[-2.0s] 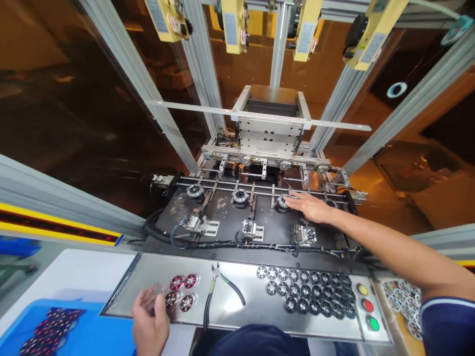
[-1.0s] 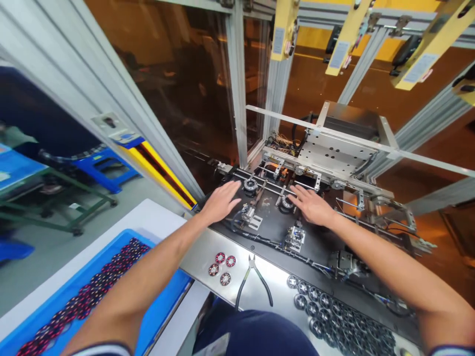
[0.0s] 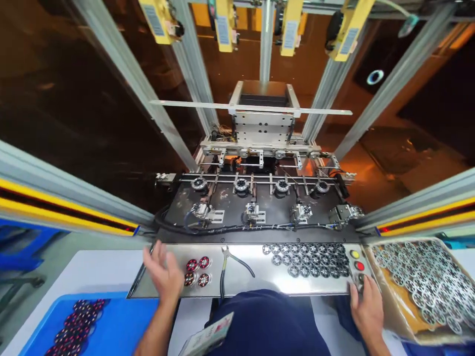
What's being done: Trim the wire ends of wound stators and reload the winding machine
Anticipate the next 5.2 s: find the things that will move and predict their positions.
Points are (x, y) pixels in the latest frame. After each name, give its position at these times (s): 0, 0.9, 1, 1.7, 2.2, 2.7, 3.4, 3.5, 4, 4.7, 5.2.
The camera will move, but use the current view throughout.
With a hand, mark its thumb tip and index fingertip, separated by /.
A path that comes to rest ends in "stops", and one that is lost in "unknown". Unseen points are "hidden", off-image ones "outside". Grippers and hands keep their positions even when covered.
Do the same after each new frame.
left hand: (171, 249)/(144, 242) (189, 265)/(169, 257) (191, 264)/(171, 256) (191, 264)/(176, 256) (190, 265)/(180, 257) stops
right hand: (350, 287)/(361, 272) (354, 275)/(358, 263) stops

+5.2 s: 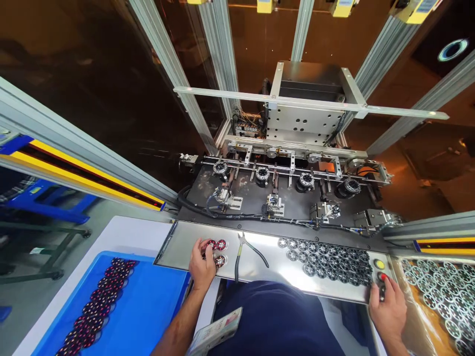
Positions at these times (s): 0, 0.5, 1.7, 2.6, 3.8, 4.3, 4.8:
left hand: (207, 246)/(202, 237) (208, 246)/(203, 237) (209, 245)/(202, 236) (208, 245)/(203, 237) (208, 245)/(203, 238) (208, 245)/(203, 238) (191, 248)/(197, 242)
right hand: (372, 284)/(382, 275) (373, 284)/(383, 274) (373, 284)/(382, 275) (373, 285)/(382, 275) (377, 288)/(385, 275) (385, 290)/(384, 278) (274, 193)/(270, 186)

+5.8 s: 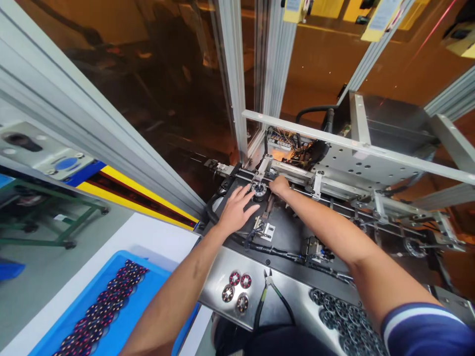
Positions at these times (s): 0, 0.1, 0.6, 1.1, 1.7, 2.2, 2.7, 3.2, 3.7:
left hand: (255, 206)/(255, 193) (259, 205)/(259, 191) (260, 207)/(261, 191) (258, 203)/(258, 187) (306, 224)/(310, 209) (301, 225)/(309, 210) (299, 227)/(308, 210) (368, 258)/(366, 243) (358, 251)/(360, 228)
right hand: (261, 182)/(265, 180) (261, 182)/(265, 182) (263, 186)/(267, 186) (312, 220)/(307, 216) (302, 202)/(304, 200) (304, 200)/(304, 200) (375, 231)/(379, 237) (359, 230)/(358, 228) (354, 210)/(355, 206)

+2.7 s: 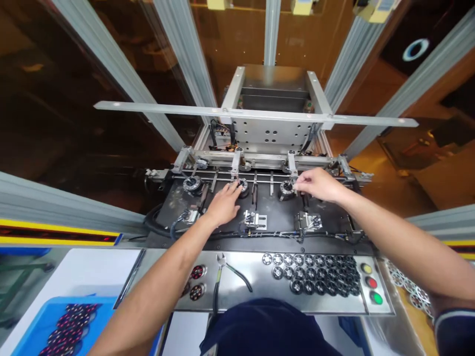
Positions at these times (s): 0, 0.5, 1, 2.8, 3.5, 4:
left hand: (236, 205)/(242, 187) (290, 211)/(290, 199) (290, 208)/(290, 189) (321, 208)/(335, 193) stops
right hand: (291, 186)/(295, 190) (292, 191)/(293, 189) (286, 175)/(289, 172) (337, 177)/(339, 176) unknown

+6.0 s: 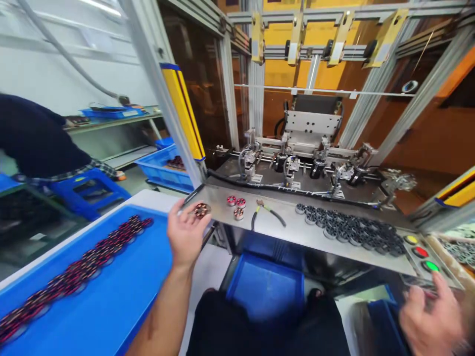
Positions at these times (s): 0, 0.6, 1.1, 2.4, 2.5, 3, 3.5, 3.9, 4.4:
copper-wound stator: (201, 211) outside outside outside outside outside outside outside outside
left hand: (211, 216)/(184, 201) outside outside/(270, 354) outside/(273, 326) outside/(274, 334) outside outside/(291, 335) outside outside

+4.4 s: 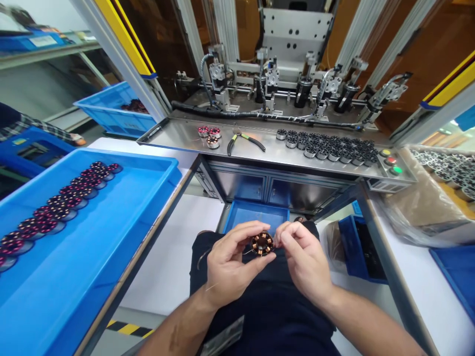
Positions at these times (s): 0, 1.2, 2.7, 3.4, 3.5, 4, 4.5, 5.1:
copper-wound stator: (262, 244) (262, 243) (276, 263) (276, 251) (276, 249) (277, 237) (280, 233) (282, 251)
left hand: (272, 257)/(265, 231) (274, 257)/(266, 229) (287, 286)/(290, 250) (292, 270)/(277, 240) (292, 268)/(276, 239) (270, 241)/(278, 230) (276, 259)/(281, 224) (281, 287)/(273, 259)
right hand: (283, 234)/(283, 245) (281, 240)/(284, 250) (289, 294)/(282, 276) (295, 255)/(290, 258) (295, 250)/(289, 256) (295, 244)/(289, 248) (298, 237)/(293, 245) (300, 243)/(295, 254)

